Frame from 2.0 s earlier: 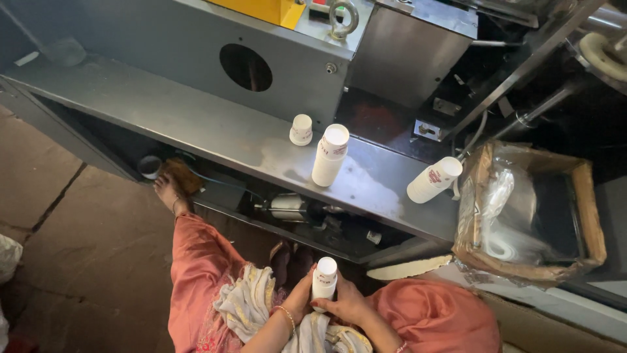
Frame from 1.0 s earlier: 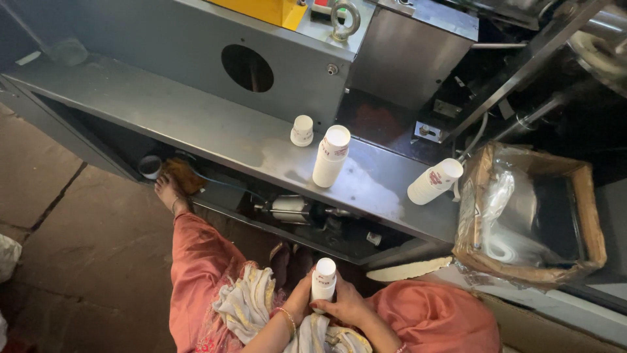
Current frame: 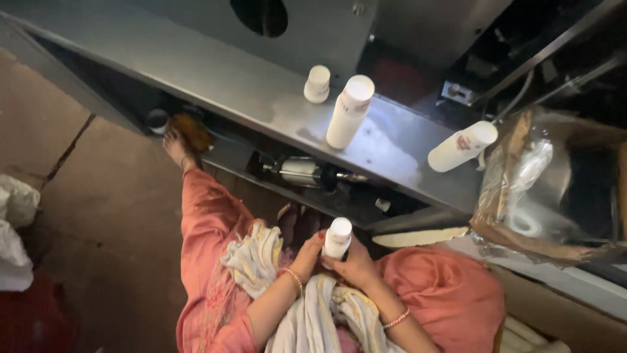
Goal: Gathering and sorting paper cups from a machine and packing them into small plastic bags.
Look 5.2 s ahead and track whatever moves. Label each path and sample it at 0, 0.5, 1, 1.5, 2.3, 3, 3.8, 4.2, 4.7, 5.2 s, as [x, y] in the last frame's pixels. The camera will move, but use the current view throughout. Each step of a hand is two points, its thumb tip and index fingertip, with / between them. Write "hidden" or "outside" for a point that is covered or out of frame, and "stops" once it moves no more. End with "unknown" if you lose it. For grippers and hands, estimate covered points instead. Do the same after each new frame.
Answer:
stack of white printed paper cups: [337, 240] [350, 232] [377, 238] [385, 243] [391, 249] [382, 256] [394, 254] [405, 254] [409, 257] [408, 262]
left hand: [323, 236]/[334, 233] [349, 247]/[342, 228] [366, 258]/[351, 233] [373, 264]/[354, 233] [377, 269]/[360, 236] [364, 280]/[349, 240] [371, 277]/[364, 236] [376, 276]/[372, 235] [387, 279]/[378, 237] [381, 287]/[388, 246]
right hand: [323, 260]/[332, 234] [341, 261]/[350, 230] [389, 241]/[386, 224] [398, 254]/[396, 226] [405, 264]/[403, 229] [400, 272]/[392, 232] [413, 271]/[409, 231] [421, 271]/[416, 233] [416, 277]/[425, 237] [422, 280]/[428, 240]

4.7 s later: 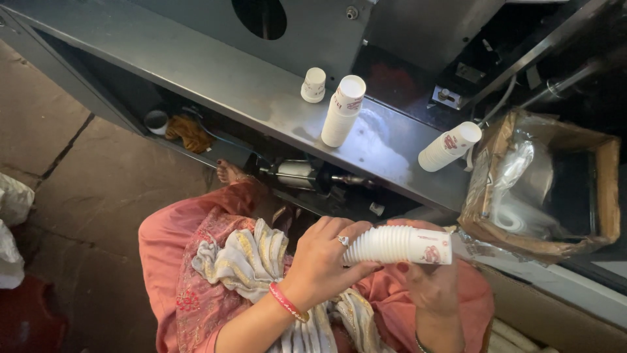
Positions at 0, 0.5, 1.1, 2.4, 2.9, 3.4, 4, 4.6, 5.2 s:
stack of white printed paper cups: [397, 245] [398, 251] [409, 253] [423, 257] [430, 260] [438, 256] [439, 252] [404, 256] [377, 132]
left hand: [376, 266]/[368, 224] [370, 273]/[376, 233] [376, 277]/[371, 233] [382, 283]/[374, 237] [373, 278]/[377, 232] [378, 276]/[380, 230] [381, 284]/[375, 230] [356, 244]/[365, 223] [325, 239]/[324, 251]
right hand: [404, 265]/[413, 228] [409, 268]/[415, 230] [408, 278]/[417, 250] [409, 277]/[407, 255] [415, 281]/[420, 248] [420, 269]/[424, 252] [417, 271]/[428, 239] [367, 274]/[389, 237] [358, 157]/[376, 143]

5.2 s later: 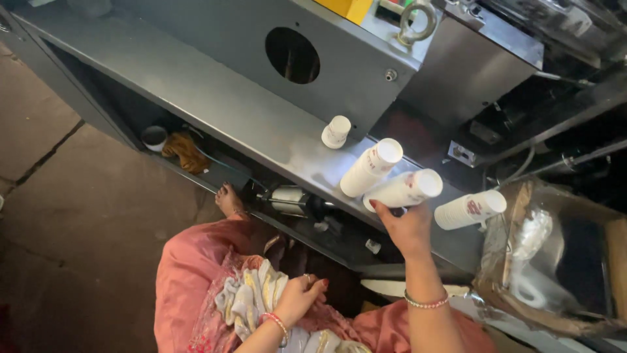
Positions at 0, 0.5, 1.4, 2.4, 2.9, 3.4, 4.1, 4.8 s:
stack of white printed paper cups: [403, 190] [398, 179] [386, 187] stops
long stack of white paper cups: hidden hidden outside outside outside [456, 249] [473, 219] [479, 201]
left hand: [326, 281]/[323, 293] [329, 284]/[328, 292] [421, 234]/[415, 234] [421, 240]/[416, 239] [431, 227]/[425, 236] [382, 213]/[381, 201] [387, 239]/[377, 220] [405, 220]/[392, 227]
right hand: [372, 204]/[390, 191] [369, 202]/[395, 183] outside unknown

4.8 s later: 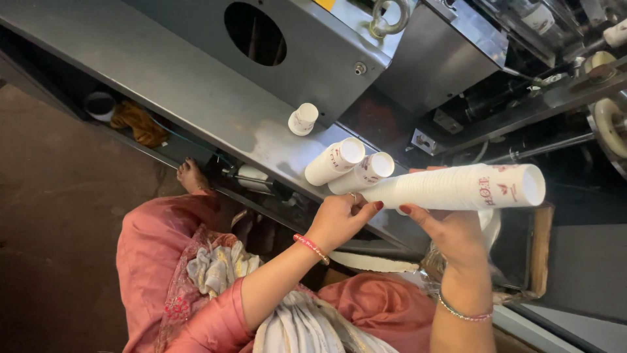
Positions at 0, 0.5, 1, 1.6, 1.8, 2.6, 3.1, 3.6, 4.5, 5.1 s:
stack of white printed paper cups: [334, 162] [334, 162] [334, 162] [334, 162] [334, 162] [334, 162] [334, 162] [334, 162] [334, 162] [313, 139]
stack of white printed paper cups: [434, 202] [434, 202] [434, 202] [434, 202] [434, 202] [434, 202] [399, 214] [400, 211] [428, 204] [407, 211]
long stack of white paper cups: [449, 189] [507, 205] [390, 205] [396, 192] [398, 190] [384, 188] stops
left hand: [380, 206]/[365, 211] [386, 202]/[375, 211] [352, 210]/[345, 214] [376, 206]/[359, 214] [382, 205]/[364, 214] [377, 208]/[358, 220] [368, 206]/[351, 215] [376, 214]/[359, 219] [363, 209]/[356, 213] [322, 169]/[317, 173]
right hand: [404, 207]/[428, 174] [423, 201]/[442, 178] [360, 220]/[372, 202] [395, 211]/[405, 190] [402, 204]/[416, 179] [463, 197]/[488, 180] [401, 224]/[411, 200] [396, 225]/[407, 200] [419, 214]/[441, 199] [394, 222]/[417, 201]

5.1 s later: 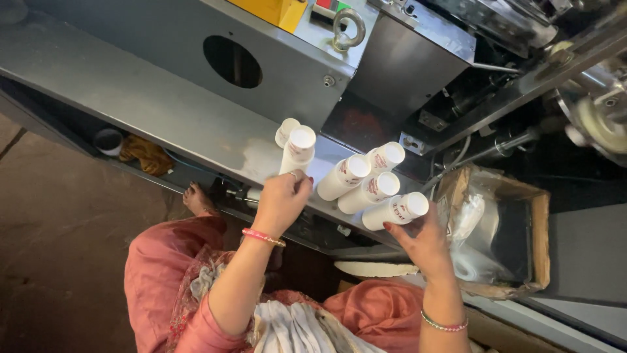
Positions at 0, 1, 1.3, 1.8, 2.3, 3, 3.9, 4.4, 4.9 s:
stack of white printed paper cups: [297, 153] [325, 168] stops
short stack of paper cups: [286, 131] [286, 131] [289, 133] [301, 140] [309, 197] [383, 246] hidden hidden hidden
left hand: [309, 180]/[306, 184] [297, 177]/[297, 169] [293, 144]/[272, 130] [307, 155]/[288, 133] [315, 205]/[297, 183] [373, 260]/[367, 229] [386, 239]/[377, 218] [377, 228]/[365, 219] [388, 218]/[377, 226]
right hand: [386, 225]/[407, 202] [383, 229]/[403, 207] [382, 233]/[396, 218] [390, 238]/[399, 222] [383, 248]/[385, 233] [374, 272]/[384, 245] [401, 239]/[399, 209] [403, 221]/[414, 196] [402, 219]/[412, 193]

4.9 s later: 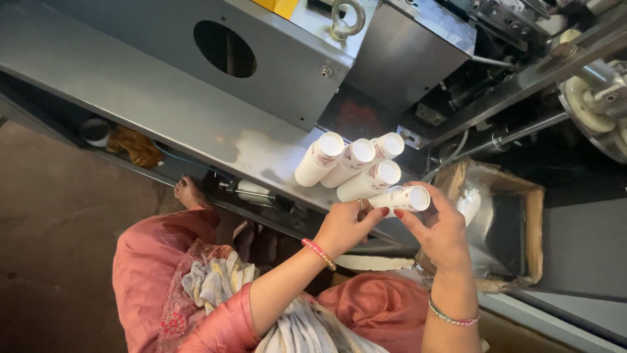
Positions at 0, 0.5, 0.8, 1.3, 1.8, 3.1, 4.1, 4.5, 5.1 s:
short stack of paper cups: hidden hidden hidden [438, 221] [418, 236] [254, 131] [275, 125] stops
small clear plastic bag: hidden hidden hidden hidden hidden [470, 213] [468, 221] [416, 236] [393, 260]
left hand: [385, 212]/[373, 220] [386, 212]/[376, 223] [386, 211]/[376, 223] [384, 214]/[376, 227] [383, 221]/[384, 241] [255, 140]/[252, 140] [280, 162]/[279, 158] [352, 212]/[349, 195] [375, 239]/[373, 238]
right hand: [399, 212]/[409, 186] [398, 213]/[408, 187] [398, 213]/[410, 187] [423, 236]/[441, 206] [406, 250]/[424, 220] [454, 224]/[463, 216] [465, 230]/[470, 227] [411, 254]/[413, 248] [416, 257]/[414, 253]

